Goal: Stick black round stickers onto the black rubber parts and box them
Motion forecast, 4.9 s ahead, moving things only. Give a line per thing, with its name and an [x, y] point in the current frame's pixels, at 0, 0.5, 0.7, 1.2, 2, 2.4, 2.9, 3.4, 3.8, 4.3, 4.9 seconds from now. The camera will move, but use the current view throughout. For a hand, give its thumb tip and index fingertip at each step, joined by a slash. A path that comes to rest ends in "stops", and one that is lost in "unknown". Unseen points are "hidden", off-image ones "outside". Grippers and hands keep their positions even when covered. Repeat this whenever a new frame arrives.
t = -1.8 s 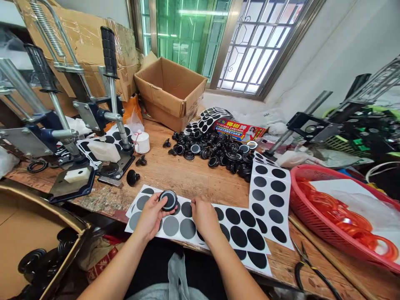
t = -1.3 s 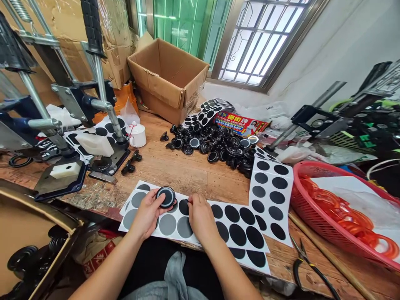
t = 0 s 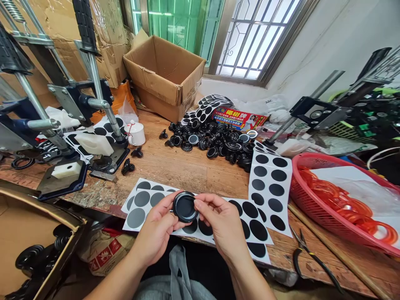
black round rubber part: [185, 207] [184, 206] [184, 207] [183, 207] [182, 208] [180, 207] [178, 205] [182, 208] [183, 216] [181, 216] [175, 214]
black round sticker: [186, 208] [185, 207] [185, 207] [184, 207] [182, 208] [180, 208] [179, 205] [182, 208] [183, 216] [181, 216] [175, 214]
left hand: [181, 215]/[184, 191] [180, 214]/[183, 192] [181, 214]/[183, 191] [182, 212]/[183, 192] [181, 212]/[182, 192] [179, 210]/[181, 192] [176, 207]/[178, 188] [179, 207]/[182, 191] [179, 205]/[183, 195] [172, 205]/[182, 200] [161, 190]/[177, 191]
right hand: [195, 201]/[194, 199] [193, 199]/[193, 198] [193, 200]/[193, 199] [193, 200]/[193, 199] [194, 202]/[189, 200] [196, 208]/[187, 200] [196, 213]/[188, 194] [189, 207]/[187, 201] [189, 202]/[190, 211] [173, 211]/[185, 209] [174, 204]/[170, 198]

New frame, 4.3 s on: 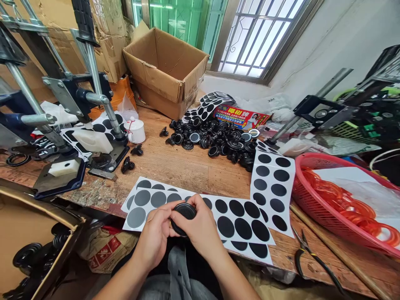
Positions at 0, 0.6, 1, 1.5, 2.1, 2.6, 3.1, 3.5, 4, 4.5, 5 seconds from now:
black round rubber part: [183, 217] [177, 215] [169, 200] [145, 160] stops
black round rubber part: [188, 145] [188, 145] [188, 145] [186, 142] [186, 195] [201, 203] [198, 201] [200, 202] [204, 211] stops
black round sticker: [183, 217] [177, 215] [169, 200] hidden hidden hidden hidden hidden hidden hidden hidden
black round sticker: hidden hidden hidden hidden hidden [207, 225] [208, 223] [241, 212] [201, 210] stops
left hand: [174, 206]/[184, 201] [162, 190]/[179, 191] [169, 191]/[171, 183] [146, 160]/[148, 152] [189, 192]/[189, 179] [201, 198]/[200, 195] [198, 196]/[198, 195] [200, 200]/[199, 190] [197, 219]/[201, 194] [198, 219]/[200, 194] [199, 213]/[199, 193]
right hand: [174, 211]/[187, 210] [176, 204]/[172, 198] [187, 182]/[185, 186] [189, 146]/[185, 139] [191, 185]/[187, 187] [214, 217]/[209, 217] [212, 224]/[207, 220] [256, 213]/[248, 213] [214, 202]/[210, 203] stops

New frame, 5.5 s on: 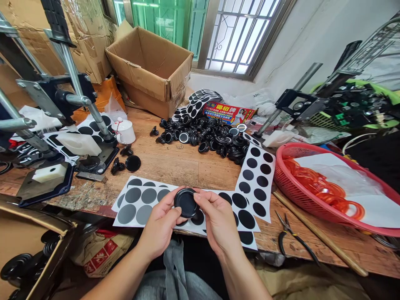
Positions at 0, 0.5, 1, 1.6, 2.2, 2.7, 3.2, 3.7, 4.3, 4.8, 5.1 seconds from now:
black round rubber part: [186, 203] [185, 203] [183, 203] [189, 211] [128, 177] [123, 167] [110, 175] stops
black round rubber part: [159, 140] [159, 140] [159, 140] [159, 140] [159, 140] [159, 139] [149, 183] [168, 190] [167, 190] [167, 190] [180, 196]
black round sticker: [186, 203] [185, 203] [183, 203] [189, 211] [131, 178] hidden hidden hidden hidden hidden hidden
black round sticker: hidden hidden hidden hidden hidden hidden hidden [178, 215] [179, 215] [206, 204] [182, 199]
left hand: [183, 205]/[185, 187] [182, 205]/[184, 188] [180, 205]/[184, 188] [192, 221]/[193, 193] [132, 180]/[133, 169] [124, 171]/[122, 160] [145, 176]/[151, 177] [171, 189]/[168, 182] [169, 189]/[167, 182] [168, 189]/[167, 181] [178, 204]/[177, 183]
right hand: [196, 193]/[195, 198] [201, 193]/[194, 197] [202, 204]/[200, 185] [186, 196]/[195, 201] [159, 185]/[155, 172] [163, 141]/[157, 134] [162, 182]/[153, 177] [187, 207]/[182, 208] [188, 212]/[182, 211] [208, 198]/[205, 209] [195, 194]/[195, 198]

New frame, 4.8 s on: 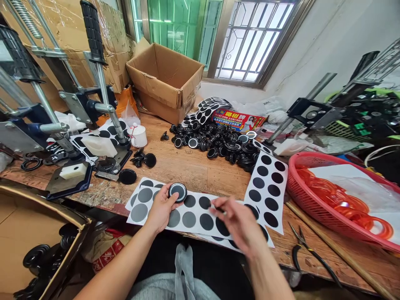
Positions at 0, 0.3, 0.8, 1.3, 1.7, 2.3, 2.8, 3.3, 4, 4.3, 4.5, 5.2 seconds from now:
black round rubber part: [177, 193] [191, 199] [192, 202] [193, 203] [192, 203] [191, 202] [188, 202] [188, 202] [189, 213] [191, 216] [190, 212] [187, 209]
black round sticker: [216, 208] [193, 201] [192, 202] [193, 203] [192, 202] [191, 202] [188, 202] [188, 202] [189, 213] [191, 216] [190, 212] [187, 209]
left hand: [179, 192]/[177, 184] [189, 207]/[188, 186] [187, 210]/[190, 189] [189, 213]/[190, 189] [189, 206]/[189, 187] [188, 204]/[189, 188] [185, 203]/[186, 188] [185, 203]/[186, 188] [185, 201]/[192, 195] [186, 203]/[193, 198] [179, 199]/[191, 194] [182, 208]/[188, 192]
right hand: [218, 202]/[215, 213] [206, 197]/[206, 201] [202, 193]/[201, 198] [202, 193]/[202, 199] [202, 192]/[203, 199] [200, 192]/[199, 197] [207, 198]/[197, 195] [195, 208]/[197, 190] [193, 200]/[199, 208] [189, 199]/[201, 208] [193, 196]/[195, 204] [197, 197]/[192, 204]

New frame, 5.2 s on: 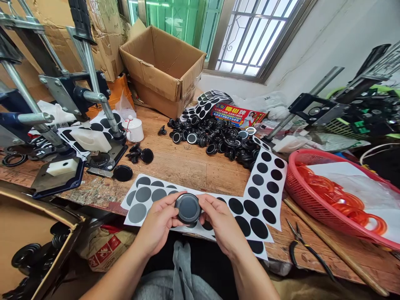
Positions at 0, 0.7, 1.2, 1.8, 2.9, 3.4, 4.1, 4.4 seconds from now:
black round rubber part: [188, 208] [143, 167] [146, 163] stops
black round rubber part: [211, 149] [211, 149] [214, 147] [165, 188] [157, 184] [157, 186] [166, 186] [182, 197]
black round sticker: hidden hidden hidden hidden [173, 197] [173, 198] [188, 194] [183, 196]
left hand: [182, 208]/[189, 191] [145, 166]/[144, 158] [149, 170]/[150, 160] [166, 183]/[167, 178] [159, 182]/[160, 178] [159, 181]/[160, 178] [169, 191]/[167, 175] [179, 208]/[184, 181]
right hand: [198, 196]/[193, 204] [192, 165]/[190, 158] [216, 149]/[215, 144] [181, 186]/[175, 182] [179, 193]/[177, 191] [180, 193]/[176, 192] [199, 187]/[198, 191] [193, 188]/[193, 193]

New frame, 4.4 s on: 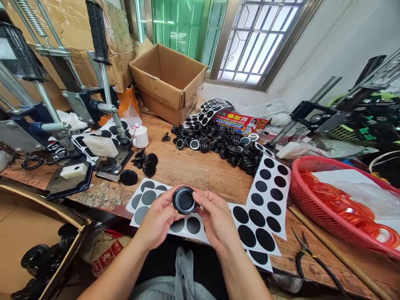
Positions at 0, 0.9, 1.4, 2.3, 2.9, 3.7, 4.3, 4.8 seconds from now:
black round rubber part: [184, 200] [183, 200] [183, 200] [178, 198] [176, 199] [167, 198] [160, 194] [117, 179]
black round sticker: [185, 200] [184, 200] [183, 200] [179, 198] [178, 200] [171, 198] [164, 195] [123, 180]
left hand: [181, 212]/[186, 186] [182, 206]/[185, 186] [182, 205]/[185, 187] [177, 201]/[180, 185] [180, 207]/[181, 188] [171, 214]/[174, 185] [164, 205]/[166, 183] [130, 181]/[127, 171]
right hand: [195, 192]/[195, 197] [193, 191]/[193, 197] [192, 192]/[192, 196] [189, 205]/[194, 180] [185, 199]/[183, 189] [173, 213]/[174, 189] [164, 205]/[165, 188] [138, 172]/[146, 151]

